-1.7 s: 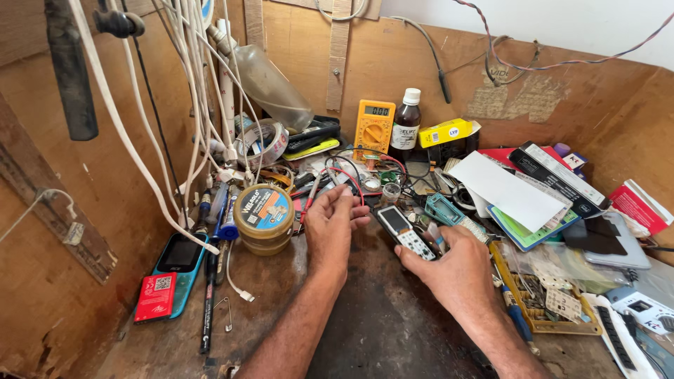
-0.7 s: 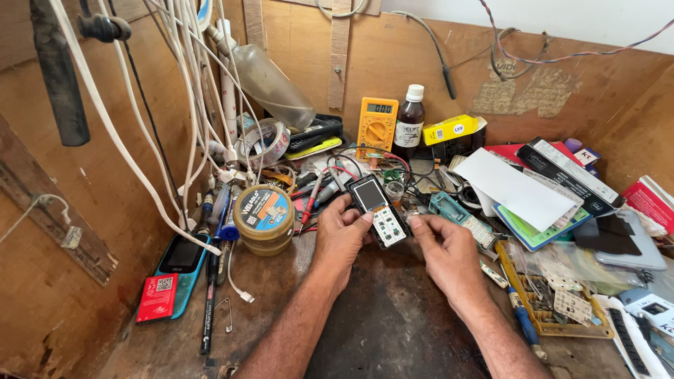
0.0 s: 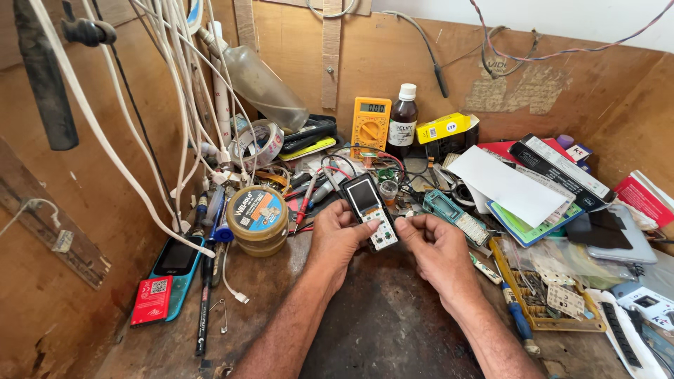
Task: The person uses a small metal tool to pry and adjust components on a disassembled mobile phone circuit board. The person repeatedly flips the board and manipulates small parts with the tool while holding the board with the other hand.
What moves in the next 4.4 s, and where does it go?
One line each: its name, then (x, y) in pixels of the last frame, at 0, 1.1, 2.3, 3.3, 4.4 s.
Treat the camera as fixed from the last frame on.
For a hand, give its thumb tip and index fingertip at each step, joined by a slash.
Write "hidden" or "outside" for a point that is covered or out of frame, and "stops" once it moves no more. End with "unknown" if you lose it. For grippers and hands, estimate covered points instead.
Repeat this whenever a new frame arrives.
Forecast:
disassembled mobile phone with circuit board: (370, 213) (373, 219) (387, 213) (391, 214) (365, 217)
flat metal pry tool with blue band: (413, 219) (413, 226) (418, 228) (437, 242) (421, 226)
left hand: (378, 222)/(370, 206) (382, 227)/(374, 207) (381, 222)/(368, 207) (383, 222)/(367, 208) (392, 218)/(359, 199)
right hand: (401, 224)/(398, 231) (395, 226)/(396, 238) (398, 225)/(400, 237) (397, 225)/(402, 231) (424, 210)/(402, 222)

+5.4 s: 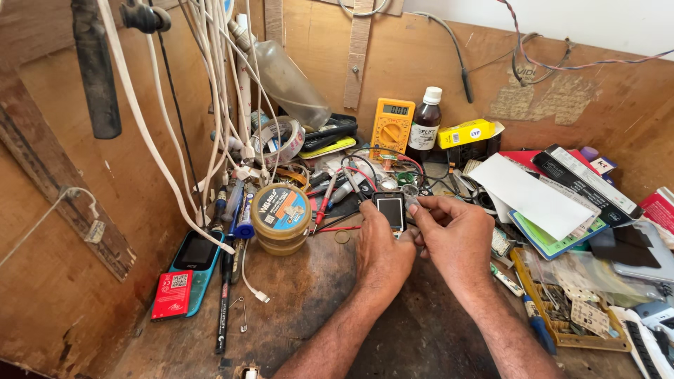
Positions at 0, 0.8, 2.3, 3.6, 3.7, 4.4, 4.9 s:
disassembled mobile phone with circuit board: (391, 217) (392, 217) (390, 218) (387, 219) (391, 220) (423, 209) (391, 211)
flat metal pry tool with blue band: (415, 211) (409, 201) (411, 203) (438, 239) (452, 238) (473, 241) (446, 244)
left hand: (412, 232)/(378, 214) (410, 226)/(379, 213) (407, 229)/(377, 210) (409, 227)/(373, 208) (416, 236)/(375, 207) (412, 213)/(374, 191) (384, 190)/(378, 184)
right hand: (413, 209)/(413, 204) (410, 201)/(411, 196) (408, 198)/(410, 199) (426, 208)/(426, 211) (438, 202)/(439, 213) (456, 210)/(457, 221) (413, 230)/(425, 236)

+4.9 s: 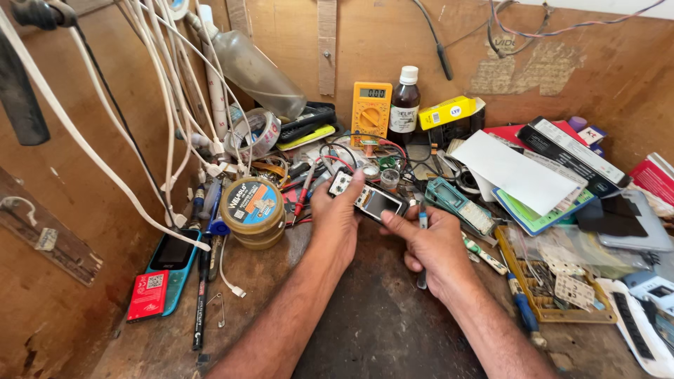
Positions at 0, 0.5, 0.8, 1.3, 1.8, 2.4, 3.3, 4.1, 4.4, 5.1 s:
disassembled mobile phone with circuit board: (366, 197) (369, 212) stops
flat metal pry tool with blue band: (423, 226) (433, 205) (405, 213) (389, 215) (384, 215) (392, 221) (387, 216) (402, 233) (407, 238) (396, 223)
left hand: (358, 176)/(354, 171) (370, 183)/(345, 174) (365, 184)/(340, 173) (365, 185)/(335, 176) (364, 185)/(335, 178) (362, 184)/(336, 174) (364, 184)/(335, 176) (364, 185)/(338, 173) (363, 185)/(338, 173) (359, 182)/(332, 174)
right hand: (389, 214)/(402, 220) (434, 198)/(410, 203) (403, 216)/(402, 198) (389, 219)/(389, 205) (385, 219)/(386, 206) (384, 212)/(383, 207) (387, 214)/(387, 204) (386, 216)/(384, 211) (387, 216)/(385, 212) (393, 223)/(392, 210)

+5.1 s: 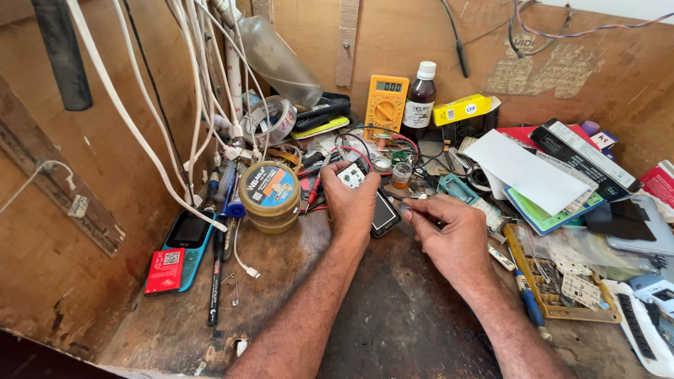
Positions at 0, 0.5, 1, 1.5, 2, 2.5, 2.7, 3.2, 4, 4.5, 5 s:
disassembled mobile phone with circuit board: (378, 205) (379, 206) (379, 206) (380, 204) (382, 205) (392, 206) stops
flat metal pry tool with blue band: (410, 216) (401, 212) (400, 213) (417, 224) (427, 237) (430, 229) (435, 223) (408, 187) (402, 187) (410, 197) (406, 192)
left hand: (374, 174)/(347, 165) (376, 175)/(347, 165) (374, 175)/(349, 163) (377, 174)/(351, 162) (371, 167)/(361, 167) (389, 186)/(384, 180) (387, 186)/(384, 180) (387, 189)/(381, 179) stops
right hand: (407, 216)/(406, 203) (403, 215)/(402, 203) (401, 215)/(398, 205) (406, 211)/(403, 205) (406, 207)/(400, 207) (411, 204)/(409, 199) (427, 196)/(427, 181) (407, 189)/(408, 181) stops

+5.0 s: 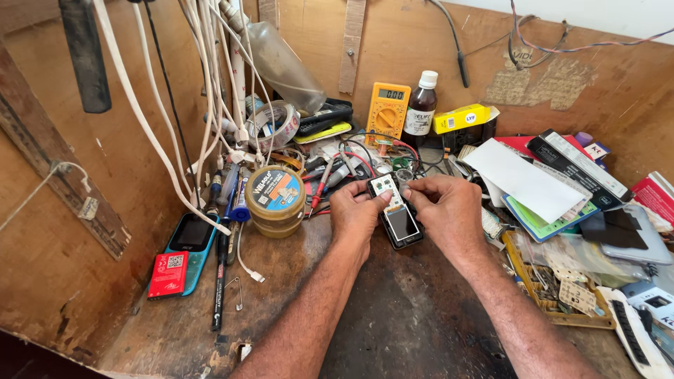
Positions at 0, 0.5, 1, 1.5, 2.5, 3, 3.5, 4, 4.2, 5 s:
flat metal pry tool with blue band: (410, 198) (422, 212) (433, 216) (435, 220) (419, 206) (437, 199) hidden hidden hidden hidden
left hand: (389, 195)/(380, 184) (390, 194)/(382, 183) (385, 188)/(391, 183) (384, 187)/(393, 181) (384, 184)/(390, 179) (382, 184)/(387, 179) (382, 185)/(382, 178) stops
right hand: (407, 191)/(409, 185) (407, 194)/(408, 190) (417, 196)/(414, 191) (421, 197)/(416, 193) (417, 201)/(415, 193) (438, 201)/(441, 194) (391, 206)/(413, 196) (400, 203)/(410, 200) (408, 200)/(414, 198) (414, 205)/(419, 203)

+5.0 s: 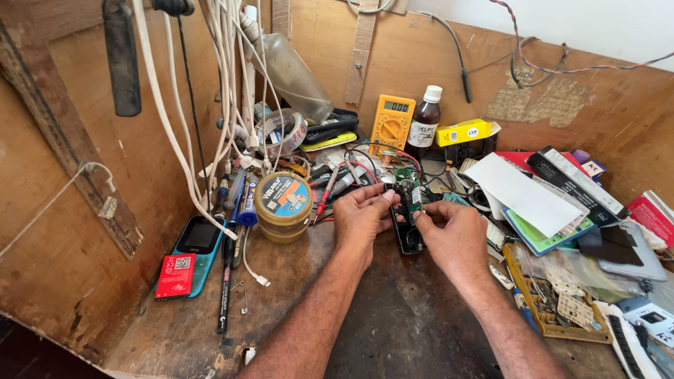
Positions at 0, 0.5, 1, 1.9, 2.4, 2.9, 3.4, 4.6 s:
disassembled mobile phone with circuit board: (409, 217) (404, 219) (399, 209) (401, 235) (399, 228) stops
flat metal pry tool with blue band: hidden hidden (477, 253) (477, 253) (449, 226) (449, 227) (474, 215) (476, 209)
left hand: (390, 193)/(386, 186) (389, 197)/(382, 184) (376, 195)/(374, 174) (400, 262)/(418, 226) (407, 252)/(399, 214) (399, 240)/(394, 214) (398, 226)/(396, 215) (406, 245)/(398, 217)
right hand: (419, 215)/(424, 213) (408, 217)/(415, 214) (394, 240)/(423, 205) (412, 253)/(424, 208) (459, 230)/(463, 222) (452, 238)/(457, 222) (479, 219)/(476, 210) (446, 247)/(456, 245)

